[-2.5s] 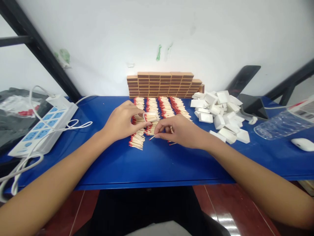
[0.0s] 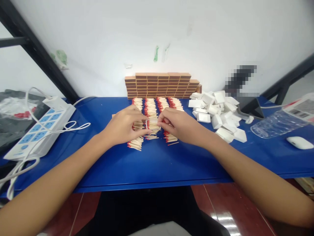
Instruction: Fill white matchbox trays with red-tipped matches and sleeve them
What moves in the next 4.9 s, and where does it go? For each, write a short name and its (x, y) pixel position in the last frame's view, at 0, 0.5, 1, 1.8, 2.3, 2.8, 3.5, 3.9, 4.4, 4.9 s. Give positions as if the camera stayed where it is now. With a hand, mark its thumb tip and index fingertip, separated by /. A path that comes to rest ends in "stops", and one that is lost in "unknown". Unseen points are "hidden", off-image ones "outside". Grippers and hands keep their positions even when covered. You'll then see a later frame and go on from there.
left hand: (153, 133)/(150, 122) (148, 126)/(144, 118) (149, 126)/(145, 117) (154, 134)/(149, 126) (154, 134)/(149, 125) (151, 130)/(148, 119) (149, 127)/(146, 119) (149, 128)/(146, 119) (150, 128)/(146, 119) (151, 131)/(148, 121)
right hand: (161, 124)/(162, 125) (158, 132)/(158, 134) (156, 139)/(156, 140) (159, 125)/(160, 126) (157, 123)/(160, 125) (156, 123)/(158, 125) (153, 137)/(151, 139) (153, 139)/(154, 139) (155, 138)/(156, 140) (160, 125)/(165, 127)

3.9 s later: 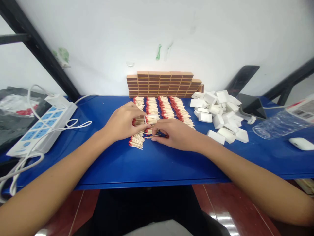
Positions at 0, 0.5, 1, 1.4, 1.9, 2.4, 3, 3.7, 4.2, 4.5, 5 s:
red-tipped match: hidden hidden hidden hidden hidden (151, 138) (153, 138) (152, 139) (155, 121) hidden hidden
left hand: (151, 127)/(147, 118) (151, 127)/(147, 118) (153, 130)/(149, 120) (156, 134)/(152, 123) (153, 129)/(150, 120) (151, 126)/(147, 117) (150, 126)/(147, 117) (150, 126)/(147, 118) (155, 131)/(150, 122) (155, 131)/(150, 121) (150, 126)/(147, 118)
right hand: (155, 138)/(156, 138) (156, 137)/(157, 139) (162, 124)/(166, 126) (161, 124)/(163, 126) (159, 123)/(161, 124) (158, 136)/(158, 137) (158, 131)/(160, 134) (159, 138)/(160, 140) (161, 122)/(163, 124) (161, 122)/(160, 122) (157, 135)/(156, 138)

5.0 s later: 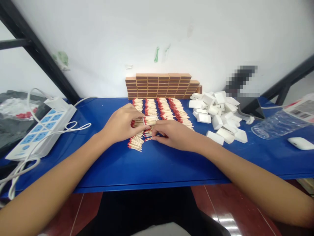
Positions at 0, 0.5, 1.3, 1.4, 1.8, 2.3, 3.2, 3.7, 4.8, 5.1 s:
red-tipped match: (149, 139) (149, 142) (149, 141) (149, 141) (152, 132) (153, 123) hidden hidden hidden hidden
left hand: (149, 127)/(146, 119) (149, 127)/(146, 119) (149, 127)/(145, 120) (149, 127)/(145, 119) (149, 127)/(146, 120) (155, 135)/(150, 125) (155, 136)/(152, 125) (155, 135)/(150, 125) (149, 127)/(146, 118) (149, 127)/(146, 119)
right hand: (156, 137)/(155, 140) (152, 141)/(151, 140) (153, 140)/(153, 138) (153, 139)/(153, 139) (156, 132)/(157, 133) (158, 123)/(159, 125) (160, 124)/(161, 125) (158, 124)/(160, 124) (156, 137)/(156, 139) (156, 136)/(155, 138)

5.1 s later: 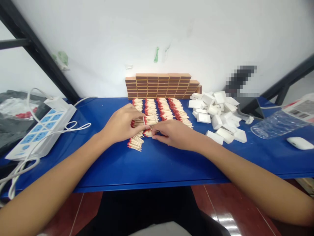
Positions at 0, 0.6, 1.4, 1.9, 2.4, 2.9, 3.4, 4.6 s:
white matchbox tray: (151, 120) (151, 121) (153, 124) (153, 124) (153, 125) (153, 125) (148, 116) (143, 111)
left hand: (149, 127)/(146, 118) (151, 129)/(147, 121) (154, 132)/(150, 122) (153, 132)/(150, 122) (155, 135)/(152, 125) (155, 135)/(153, 125) (147, 123)/(144, 113) (142, 117)/(140, 108)
right hand: (156, 136)/(155, 138) (161, 124)/(162, 126) (158, 126)/(161, 128) (158, 125)/(161, 126) (158, 126)/(161, 128) (157, 126)/(159, 126) (190, 96)/(191, 98) (193, 79)/(197, 84)

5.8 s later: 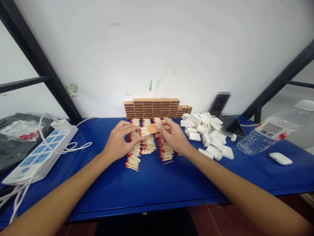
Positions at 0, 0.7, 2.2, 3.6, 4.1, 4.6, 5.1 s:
brown matchbox sleeve: (154, 128) (148, 141) (115, 135) hidden (112, 135) stops
white matchbox tray: (186, 123) (186, 123) (186, 123) (183, 118) (149, 139) (143, 134) (143, 136)
left hand: (143, 138)/(141, 128) (150, 151)/(144, 139) (117, 143)/(114, 137) (133, 131)/(132, 129) (148, 147)/(148, 136) (140, 138)/(140, 130) (140, 141)/(140, 132)
right hand: (156, 124)/(159, 128) (150, 137)/(142, 130) (166, 117)/(168, 127) (181, 121)/(183, 120) (152, 145)/(150, 147) (154, 151)/(154, 149) (155, 149)/(155, 149)

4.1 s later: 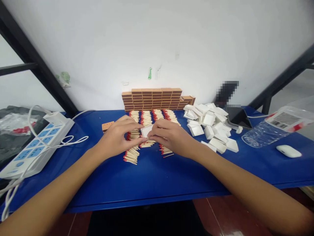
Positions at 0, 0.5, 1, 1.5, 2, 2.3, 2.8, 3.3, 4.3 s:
white matchbox tray: (146, 131) (141, 125) (140, 128) (141, 129) (141, 130) (141, 131) (142, 130) (143, 132) (147, 138)
left hand: (147, 140)/(146, 129) (138, 131)/(137, 122) (138, 134)/(138, 125) (138, 134)/(139, 125) (138, 135)/(139, 126) (139, 135)/(140, 127) (139, 136)/(141, 128) (140, 138)/(143, 129) (146, 144)/(147, 134)
right hand: (151, 137)/(148, 140) (153, 144)/(153, 142) (154, 142)/(154, 142) (155, 143)/(155, 144) (155, 142)/(155, 144) (155, 142)/(154, 143) (154, 141)/(156, 143) (155, 137)/(155, 139) (155, 137)/(157, 138)

